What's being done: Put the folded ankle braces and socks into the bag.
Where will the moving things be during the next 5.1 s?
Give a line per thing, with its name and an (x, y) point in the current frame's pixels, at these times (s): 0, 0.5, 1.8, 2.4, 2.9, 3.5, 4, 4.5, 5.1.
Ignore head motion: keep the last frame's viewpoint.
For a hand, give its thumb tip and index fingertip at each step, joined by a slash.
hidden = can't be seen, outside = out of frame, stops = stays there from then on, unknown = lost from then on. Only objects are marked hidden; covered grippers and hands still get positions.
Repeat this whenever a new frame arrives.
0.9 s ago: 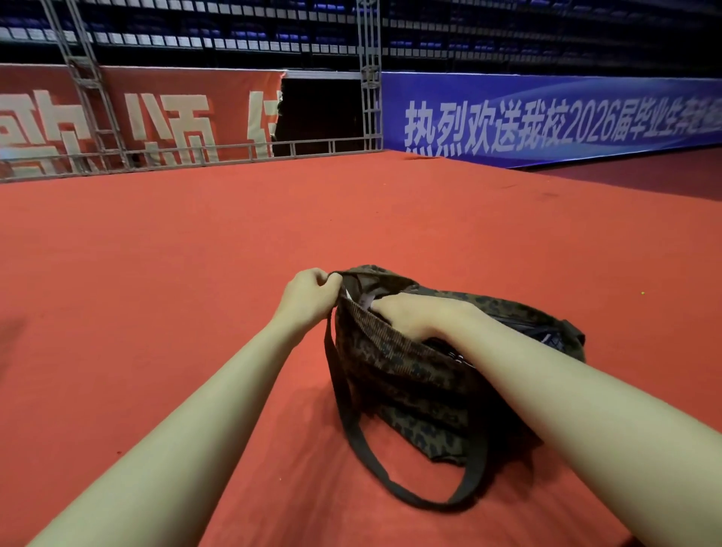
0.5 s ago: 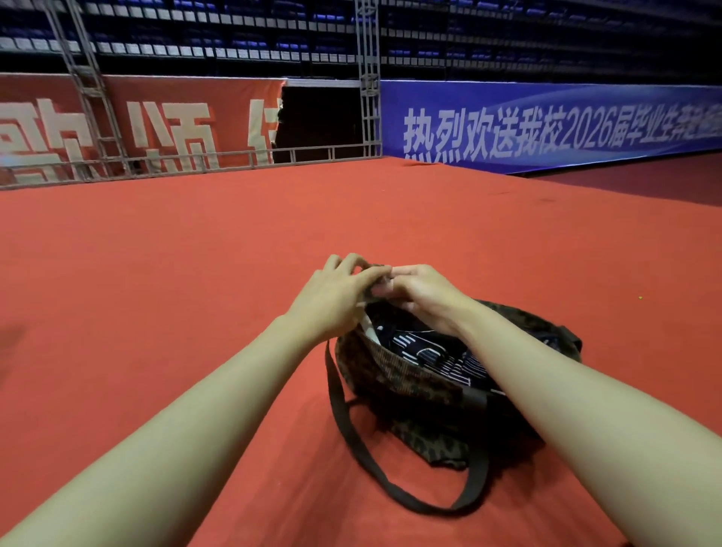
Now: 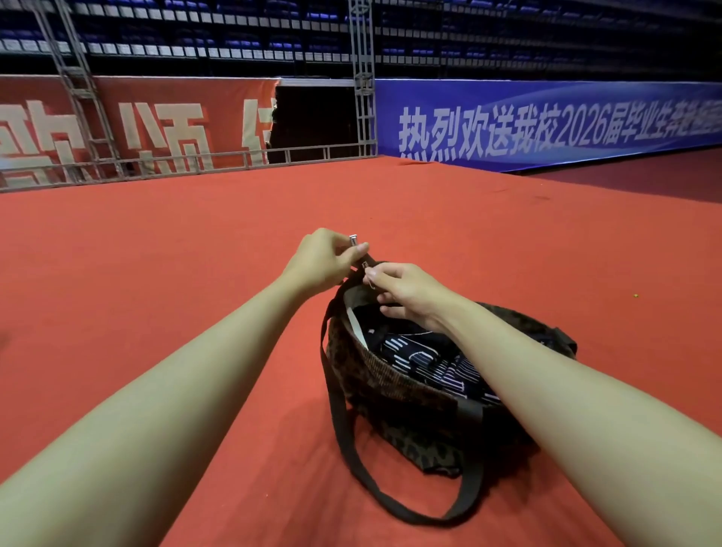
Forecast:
leopard-print tote bag: (434, 374) (423, 364) (434, 360) (432, 366) (427, 366) stops
left hand: (365, 244)/(357, 267) (335, 231)/(338, 246) (349, 278)/(355, 252) (446, 337)/(440, 333) (431, 325)/(427, 329) (433, 329)/(429, 332) (433, 333)/(429, 338) (432, 337)/(425, 339) (425, 363)/(434, 311)
right hand: (366, 271)/(361, 283) (392, 277)/(418, 285) (455, 292)/(454, 312) (501, 366)/(503, 347) (486, 369)/(473, 373) (509, 359)/(501, 361) (474, 376)/(468, 383) (446, 340)/(451, 334) (425, 361)/(441, 358)

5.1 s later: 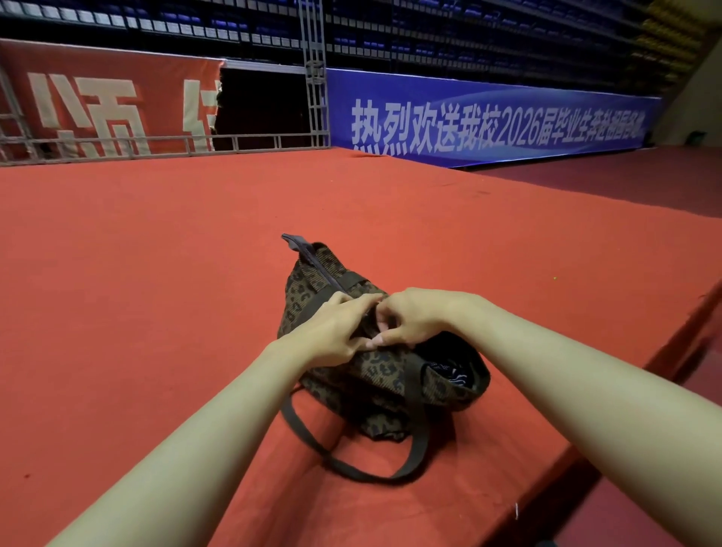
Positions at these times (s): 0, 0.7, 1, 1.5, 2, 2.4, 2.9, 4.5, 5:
leopard-print tote bag: (375, 350) (380, 346) (376, 346) (376, 346) (379, 346) (378, 344) (378, 345) outside outside
left hand: (374, 342)/(381, 294) (344, 308)/(373, 297) (334, 298)/(363, 289) (331, 300)/(361, 290) (355, 308)/(360, 305) (310, 310)/(296, 292) (335, 253)/(297, 261) unknown
right hand: (372, 340)/(388, 336) (413, 311)/(415, 321) (431, 318)/(437, 322) (457, 332)/(478, 331) (475, 351)/(471, 355) (424, 338)/(448, 325) (439, 350)/(461, 359) outside outside

